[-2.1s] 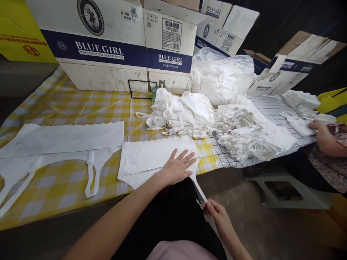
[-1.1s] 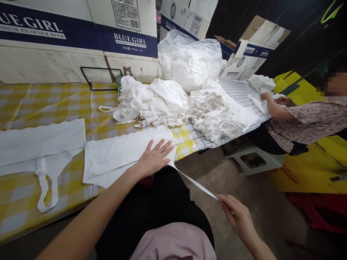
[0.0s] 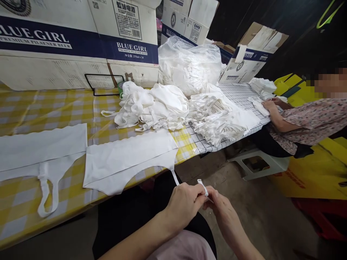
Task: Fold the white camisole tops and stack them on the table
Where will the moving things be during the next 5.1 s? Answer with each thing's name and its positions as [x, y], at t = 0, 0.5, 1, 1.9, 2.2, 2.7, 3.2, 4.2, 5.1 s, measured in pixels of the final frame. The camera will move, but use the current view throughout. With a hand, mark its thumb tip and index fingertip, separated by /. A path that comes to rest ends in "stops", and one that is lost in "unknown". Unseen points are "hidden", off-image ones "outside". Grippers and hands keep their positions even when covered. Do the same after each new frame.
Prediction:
left hand: [207, 196]/[205, 203] [186, 202]/[189, 198] [177, 190]/[178, 205] [175, 189]/[174, 203] [161, 170]/[163, 170] [155, 155]/[157, 156] [155, 153]/[157, 154] [154, 154]/[154, 156] [111, 174]/[119, 160]
right hand: [213, 190]/[202, 199] [196, 192]/[197, 204] [184, 201]/[183, 193] [183, 194]/[177, 196] [182, 176]/[181, 180] [166, 154]/[165, 157] [157, 152]/[156, 154] [160, 152]/[160, 156] [168, 193]/[169, 184]

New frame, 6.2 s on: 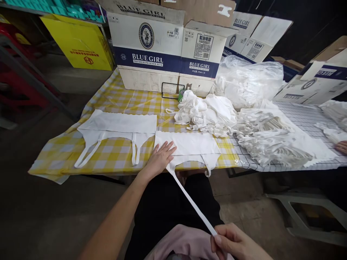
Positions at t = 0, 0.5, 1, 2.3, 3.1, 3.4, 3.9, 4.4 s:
white camisole top: [187, 149] [187, 149] [187, 149] [186, 147] [188, 145] [188, 144] [195, 136] [196, 137]
left hand: [172, 156]/[177, 147] [192, 186]/[202, 180] [177, 178]/[180, 180] [174, 166]/[176, 169] [176, 164]/[175, 168] [175, 162]/[175, 157] [191, 144]/[193, 149] [186, 147]/[185, 155]
right hand: [215, 234]/[214, 252] [223, 220]/[216, 225] [200, 224]/[193, 238] [193, 127]/[193, 131] [194, 126]/[192, 130] [200, 124]/[196, 127] [196, 132]/[192, 138] [189, 140]/[187, 149]

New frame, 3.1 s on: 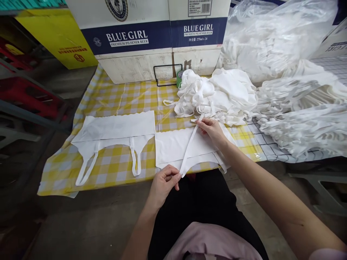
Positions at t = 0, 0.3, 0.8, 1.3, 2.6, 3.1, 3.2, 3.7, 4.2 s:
white camisole top: [194, 147] [194, 147] [201, 140] [202, 140] stops
left hand: [181, 174]/[181, 178] [180, 172]/[179, 162] [197, 152]/[200, 157] [190, 158]/[190, 166] [188, 163]/[187, 170] [190, 164]/[189, 171] [191, 164]/[190, 171] [189, 164]/[189, 174] [188, 161]/[186, 170]
right hand: [199, 121]/[197, 125] [206, 120]/[201, 122] [201, 135]/[197, 143] [193, 148]/[191, 160] [196, 154]/[189, 158] [196, 159]/[191, 159] [196, 159]/[192, 160] [196, 159]/[192, 159] [195, 161]/[192, 163]

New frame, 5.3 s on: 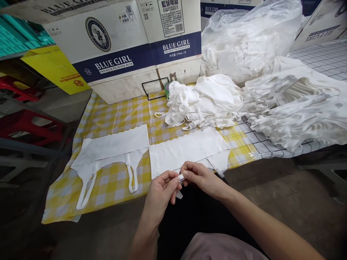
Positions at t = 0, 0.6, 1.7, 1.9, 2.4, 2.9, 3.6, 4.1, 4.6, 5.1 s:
left hand: [179, 176]/[180, 181] [182, 178]/[181, 180] [182, 183]/[181, 174] [182, 183]/[180, 174] [184, 182]/[179, 173] [184, 182]/[180, 173] [183, 180]/[182, 184] [183, 182]/[181, 184] [185, 183]/[182, 172] [181, 179]/[183, 183]
right hand: [183, 172]/[184, 178] [184, 172]/[186, 178] [191, 180]/[187, 180] [189, 179]/[184, 169] [191, 171]/[184, 168] [190, 171]/[188, 170] [192, 170]/[189, 171] [192, 170]/[189, 171] [193, 168]/[190, 167] [190, 169]/[187, 170]

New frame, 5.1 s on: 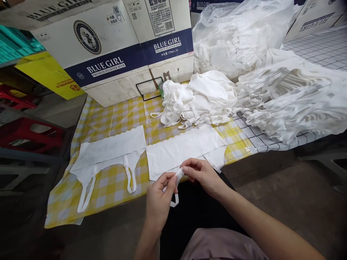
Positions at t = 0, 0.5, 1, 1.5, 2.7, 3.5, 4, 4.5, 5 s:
left hand: [176, 178]/[179, 182] [173, 178]/[177, 177] [176, 180]/[183, 183] [176, 181]/[183, 186] [180, 181]/[181, 188] [180, 182]/[182, 188] [187, 182]/[187, 187] [184, 183]/[185, 188] [183, 182]/[184, 188]
right hand: [184, 168]/[182, 169] [193, 156]/[193, 161] [184, 172]/[175, 168] [185, 173]/[185, 178] [194, 175]/[193, 178] [196, 174]/[195, 177] [195, 179]/[192, 182] stops

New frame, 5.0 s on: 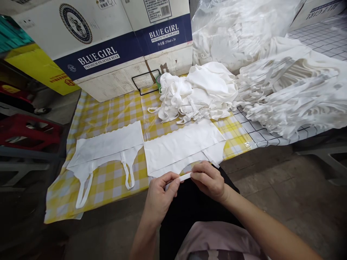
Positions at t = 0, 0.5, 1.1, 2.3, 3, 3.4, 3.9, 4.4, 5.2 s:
left hand: [180, 178]/[182, 184] [179, 179]/[179, 188] [177, 180]/[177, 187] [179, 182]/[183, 183] [177, 183]/[181, 187] [182, 185]/[182, 193] [181, 186]/[184, 190] stops
right hand: [195, 176]/[190, 179] [194, 177]/[191, 179] [195, 180]/[191, 182] [191, 166]/[188, 169] [191, 169]/[184, 170] [185, 183]/[184, 183] [187, 176]/[187, 180] [187, 175]/[183, 180] [188, 180]/[186, 182]

